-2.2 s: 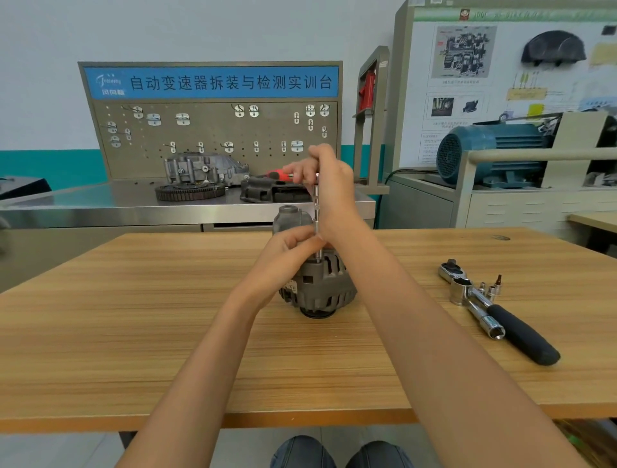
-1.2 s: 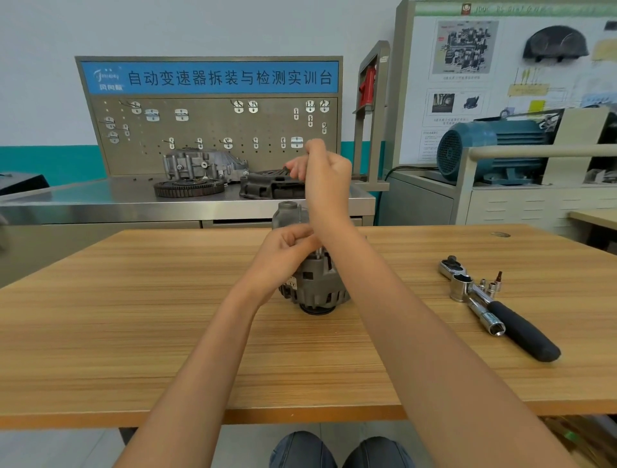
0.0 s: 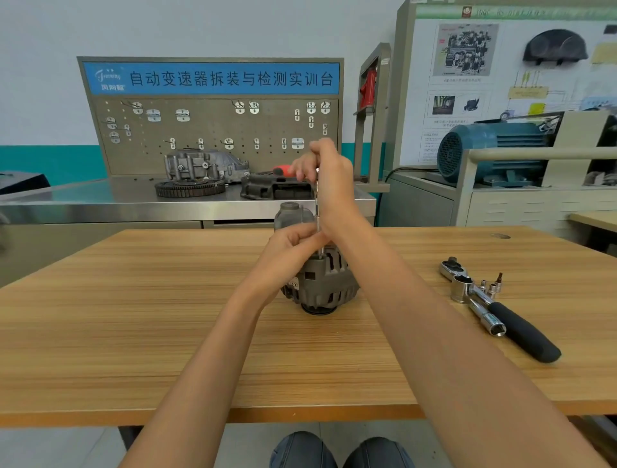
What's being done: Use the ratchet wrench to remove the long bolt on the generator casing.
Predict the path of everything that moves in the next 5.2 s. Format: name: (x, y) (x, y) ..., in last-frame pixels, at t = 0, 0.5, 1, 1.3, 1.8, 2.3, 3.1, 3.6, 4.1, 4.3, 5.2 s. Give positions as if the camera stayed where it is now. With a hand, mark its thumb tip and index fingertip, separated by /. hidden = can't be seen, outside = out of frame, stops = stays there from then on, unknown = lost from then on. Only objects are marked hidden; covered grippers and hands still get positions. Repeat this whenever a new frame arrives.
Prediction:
red-handled ratchet wrench with extension bar: (307, 173) (326, 171) (346, 170) (315, 173) (350, 172) (332, 170) (346, 171) (338, 170) (320, 170) (345, 169) (338, 171)
left hand: (330, 231)/(343, 234) (330, 236)/(343, 244) (319, 241)/(326, 255) (330, 232)/(344, 239) (325, 241)/(327, 242) (321, 243)/(326, 257) (319, 240)/(321, 254) (320, 240)/(329, 259) (328, 233)/(343, 244) (319, 242)/(323, 250) (321, 240)/(335, 253)
right hand: (312, 147)/(309, 173) (312, 151)/(312, 181) (306, 148)/(302, 180) (307, 150)/(309, 176) (308, 152)/(303, 177) (305, 158)/(302, 180) (317, 143)/(302, 178) (318, 147)/(303, 180) (324, 145)/(300, 178) (316, 146)/(303, 178) (309, 157)/(303, 180)

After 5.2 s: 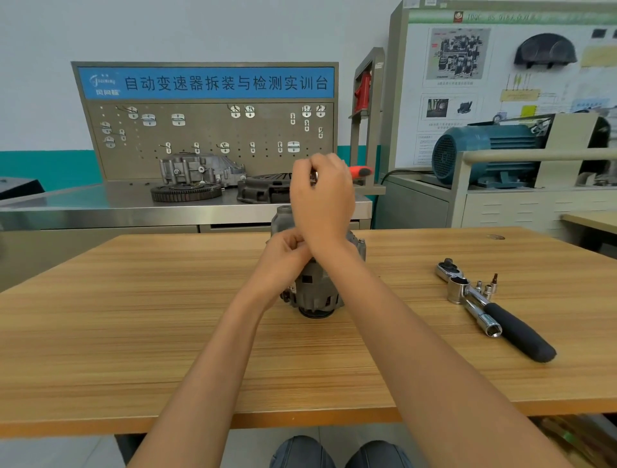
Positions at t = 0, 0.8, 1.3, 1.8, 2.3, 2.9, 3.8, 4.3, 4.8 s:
red-handled ratchet wrench with extension bar: (334, 175) (316, 175) (338, 174) (331, 175) (310, 176) (309, 176) (317, 174) (310, 175) (342, 174)
left hand: (318, 243)/(332, 256) (320, 238)/(334, 249) (315, 244)/(324, 258) (318, 245)/(328, 262) (326, 236)/(341, 242) (328, 233)/(341, 239) (320, 242)/(333, 253) (328, 230)/(344, 239) (311, 249)/(313, 256)

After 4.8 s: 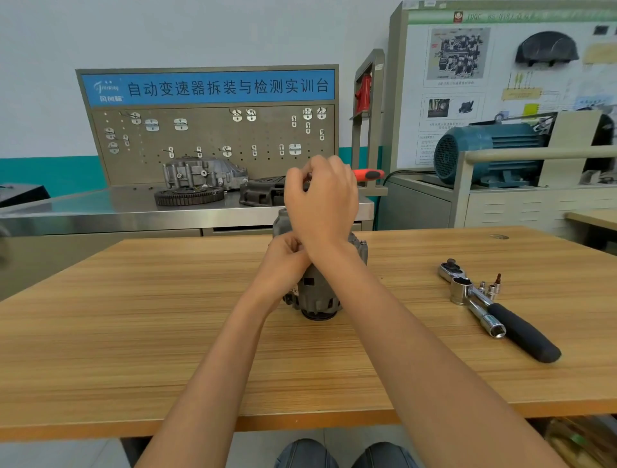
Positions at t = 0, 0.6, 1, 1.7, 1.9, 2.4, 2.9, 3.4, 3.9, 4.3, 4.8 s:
red-handled ratchet wrench with extension bar: (342, 177) (356, 178) (319, 176) (324, 176) (322, 178) (323, 175) (305, 177) (305, 177) (315, 178) (317, 177) (290, 181)
left hand: (313, 252)/(315, 259) (314, 248)/(319, 260) (326, 236)/(342, 245) (326, 233)/(341, 237) (329, 231)/(345, 232) (319, 235)/(333, 241) (327, 240)/(331, 240) (325, 237)/(338, 237) (319, 243)/(332, 251) (320, 245)/(332, 256) (327, 233)/(341, 240)
right hand: (300, 170)/(301, 184) (300, 168)/(307, 179) (301, 162)/(297, 192) (320, 165)/(301, 174) (322, 169)/(308, 177) (301, 164)/(287, 177) (307, 167)/(302, 179) (312, 162)/(302, 179) (310, 163)/(292, 182) (307, 160)/(291, 183) (298, 161)/(295, 179)

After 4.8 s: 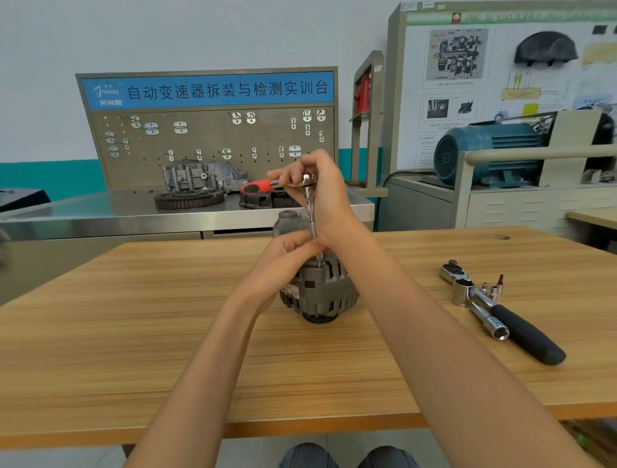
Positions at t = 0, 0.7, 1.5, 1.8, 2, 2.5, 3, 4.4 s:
red-handled ratchet wrench with extension bar: (289, 183) (338, 177) (314, 179) (303, 177) (326, 175) (316, 176) (331, 177) (298, 179)
left hand: (327, 236)/(341, 242) (312, 254)/(321, 257) (323, 243)/(338, 248) (325, 243)/(341, 248) (315, 253)/(322, 256) (321, 237)/(337, 241) (317, 248)/(325, 257) (326, 234)/(341, 239)
right hand: (297, 163)/(294, 182) (298, 173)/(298, 180) (307, 164)/(297, 185) (306, 169)/(294, 185) (299, 172)/(295, 187) (302, 168)/(292, 189) (296, 169)/(296, 184) (311, 156)/(303, 180)

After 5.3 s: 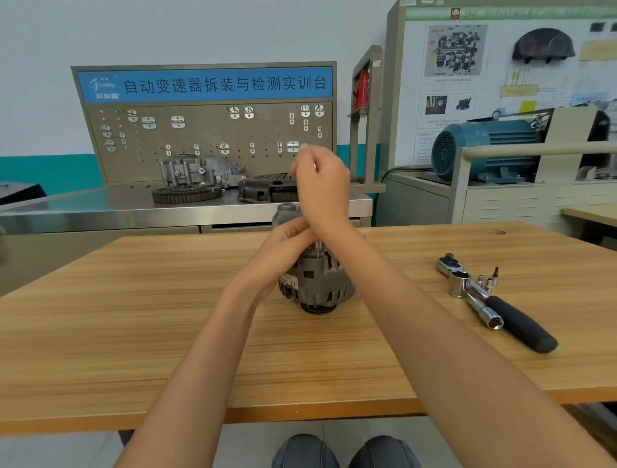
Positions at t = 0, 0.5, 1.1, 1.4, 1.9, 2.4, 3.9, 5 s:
red-handled ratchet wrench with extension bar: (315, 168) (329, 162) (317, 169) (302, 168) (318, 167) (316, 169) (304, 169) (300, 169)
left hand: (324, 226)/(335, 229) (309, 238)/(307, 253) (325, 231)/(338, 234) (326, 224)/(340, 226) (327, 228)/(342, 234) (320, 233)/(330, 250) (334, 227)/(344, 234) (332, 226)/(345, 234)
right hand: (306, 146)/(293, 176) (299, 147)/(294, 174) (319, 136)/(303, 179) (312, 134)/(305, 173) (312, 137)/(307, 174) (308, 143)/(298, 176) (309, 151)/(304, 171) (304, 156)/(301, 172)

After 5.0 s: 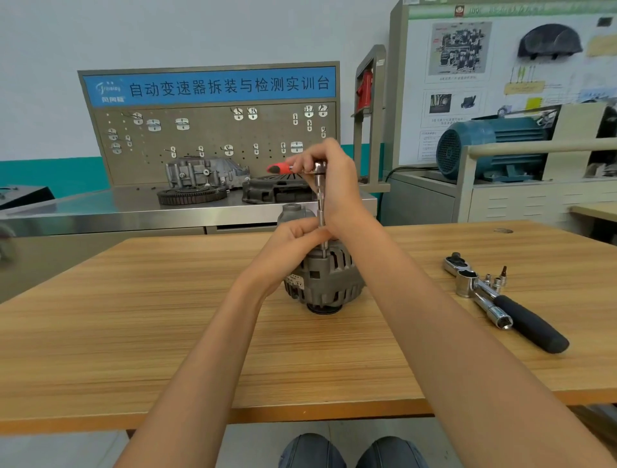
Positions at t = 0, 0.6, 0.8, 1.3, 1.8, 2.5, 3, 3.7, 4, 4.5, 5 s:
red-handled ratchet wrench with extension bar: (306, 169) (305, 168) (327, 166) (330, 166) (323, 168) (308, 167) (310, 166) (293, 170) (333, 165) (306, 167) (315, 168)
left hand: (338, 226)/(351, 233) (334, 225)/(348, 236) (329, 232)/(344, 246) (331, 232)/(344, 242) (333, 226)/(348, 232) (337, 223)/(349, 233) (337, 225)/(349, 227) (333, 227)/(345, 240) (322, 238)/(326, 244) (336, 225)/(349, 237) (341, 225)/(350, 234)
right hand: (310, 155)/(307, 172) (310, 153)/(308, 173) (310, 152)/(308, 175) (305, 156)/(305, 176) (309, 154)/(309, 177) (312, 158)/(310, 172) (311, 153)/(308, 174) (304, 155)/(304, 173) (303, 157)/(301, 169) (306, 157)/(300, 173) (317, 144)/(302, 173)

